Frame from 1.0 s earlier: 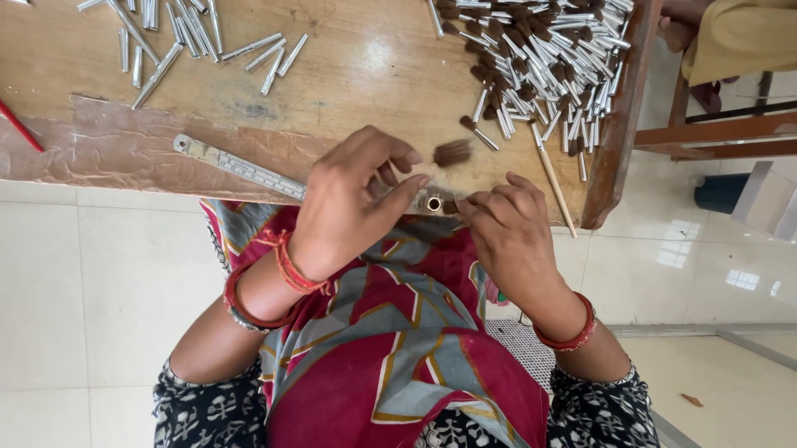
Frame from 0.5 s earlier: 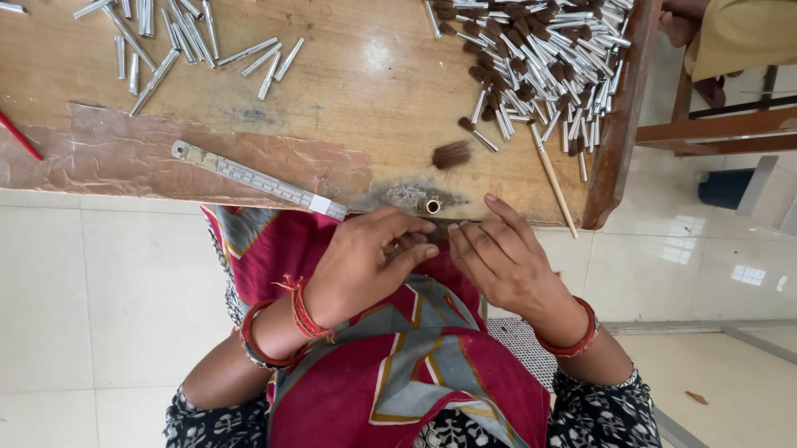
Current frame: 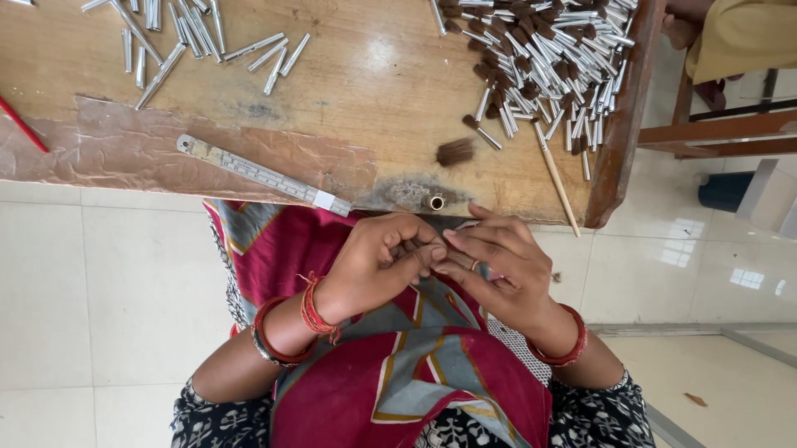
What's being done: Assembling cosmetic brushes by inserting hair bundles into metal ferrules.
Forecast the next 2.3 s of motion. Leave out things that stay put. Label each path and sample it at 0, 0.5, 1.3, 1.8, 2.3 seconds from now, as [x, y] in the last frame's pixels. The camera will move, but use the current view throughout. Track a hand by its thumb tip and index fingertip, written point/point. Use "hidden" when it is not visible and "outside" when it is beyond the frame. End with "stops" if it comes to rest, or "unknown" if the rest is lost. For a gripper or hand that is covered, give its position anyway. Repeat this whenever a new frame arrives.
small brass cylindrical mold: [436, 203] [436, 203] [446, 215] [439, 220] [444, 207]
left hand: [439, 250]/[437, 251] [425, 244]/[419, 239] [430, 225]/[443, 202] [427, 232]/[431, 176] [425, 230]/[421, 171]
right hand: [442, 265]/[450, 234] [471, 243]/[463, 232] [452, 227]/[454, 199] [443, 245]/[447, 211] [447, 214]/[443, 192]

